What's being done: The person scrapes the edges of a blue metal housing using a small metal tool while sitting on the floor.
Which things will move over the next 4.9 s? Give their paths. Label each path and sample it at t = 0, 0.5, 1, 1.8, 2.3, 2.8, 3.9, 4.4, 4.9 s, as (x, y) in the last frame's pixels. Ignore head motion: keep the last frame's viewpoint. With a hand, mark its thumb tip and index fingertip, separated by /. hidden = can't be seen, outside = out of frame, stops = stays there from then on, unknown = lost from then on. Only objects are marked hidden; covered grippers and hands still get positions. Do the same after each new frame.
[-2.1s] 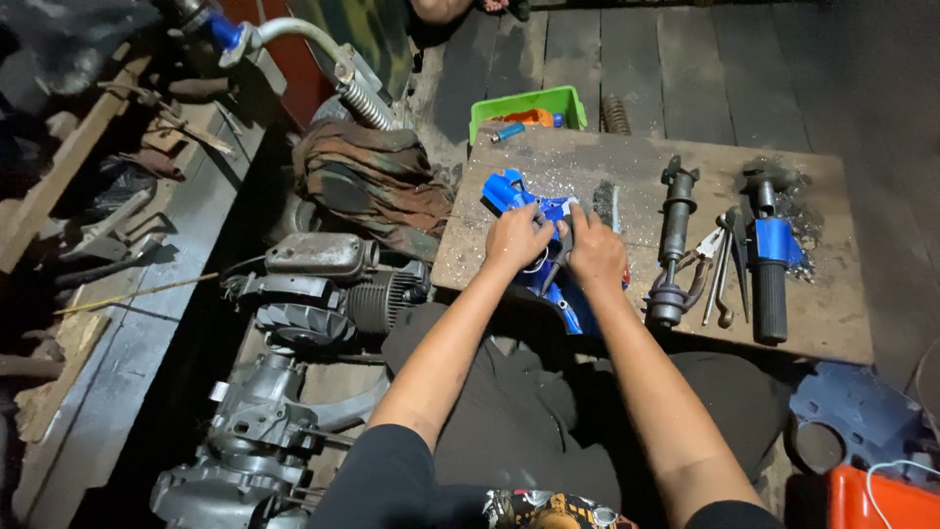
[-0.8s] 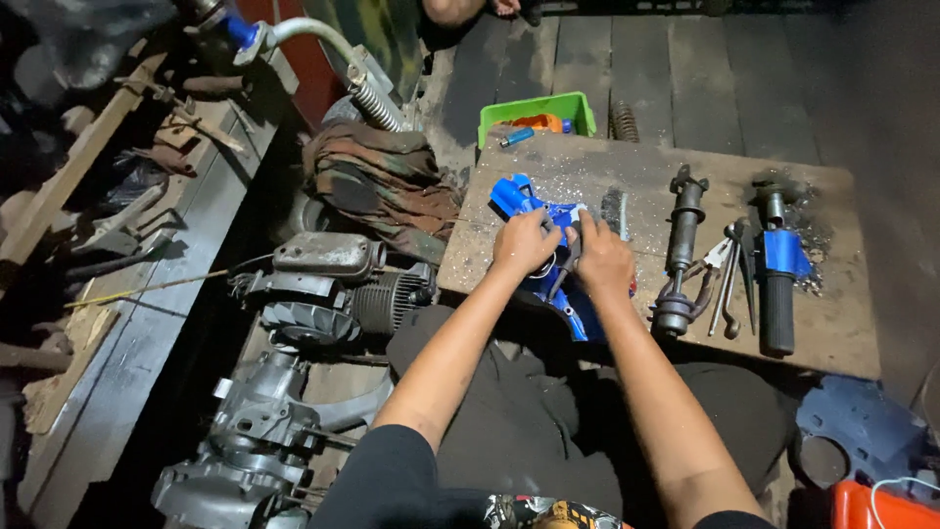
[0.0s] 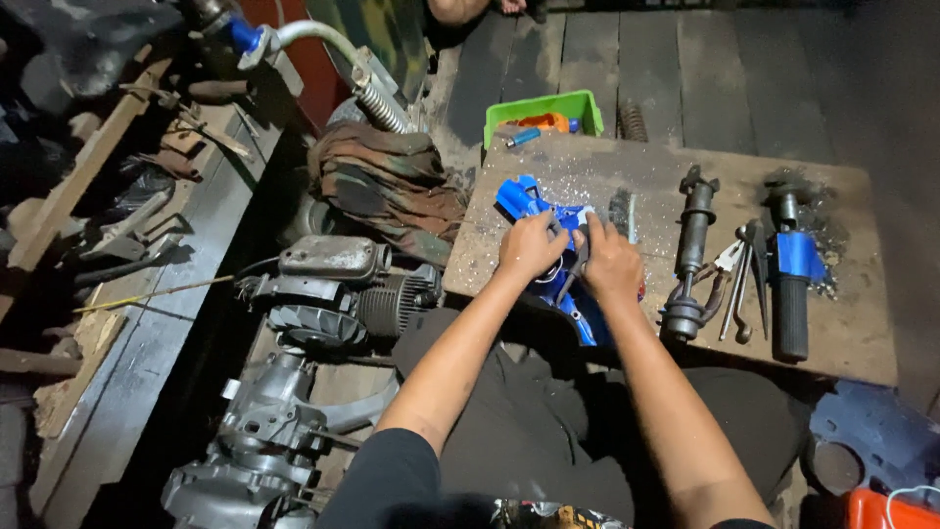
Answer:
small dark metal file: (577, 266) (578, 266) (626, 241) (631, 238) (632, 243) (628, 237) (623, 240) (616, 241) (622, 230)
right hand: (573, 234)/(590, 214) (574, 233)/(591, 213) (616, 220)/(623, 209) (600, 221)/(612, 225) (599, 219)/(601, 231) (596, 218)/(603, 221) (597, 220)/(590, 227) (588, 215)/(591, 241) (594, 214)/(590, 230)

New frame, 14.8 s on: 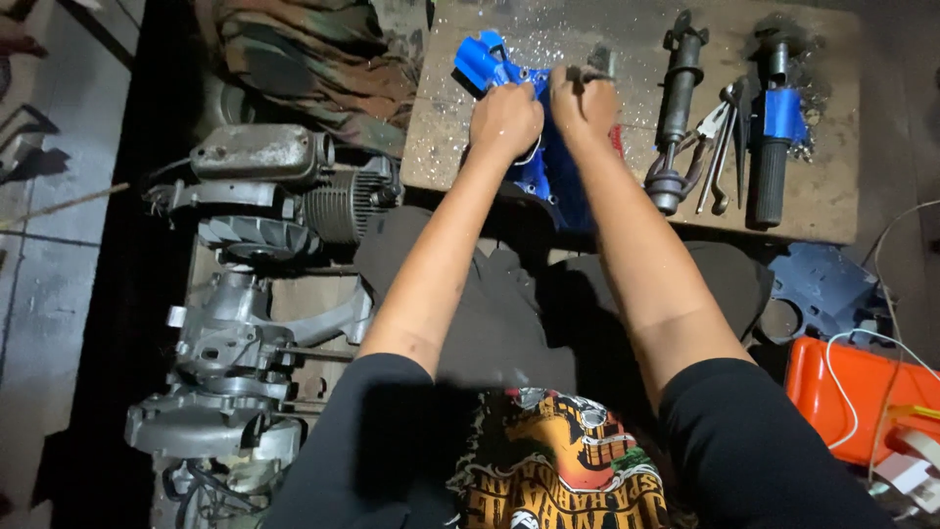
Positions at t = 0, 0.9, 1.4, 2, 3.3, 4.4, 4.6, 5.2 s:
small dark metal file: (585, 76) (595, 100) (590, 102) (588, 103) (596, 94) stops
left hand: (529, 102)/(527, 104) (539, 110)/(544, 102) (537, 111)/(533, 103) (540, 111)/(533, 103) (544, 110)/(548, 96) stops
right hand: (567, 68)/(563, 91) (570, 78)/(570, 102) (569, 80)/(568, 102) (566, 82)/(567, 104) (566, 90)/(570, 101) stops

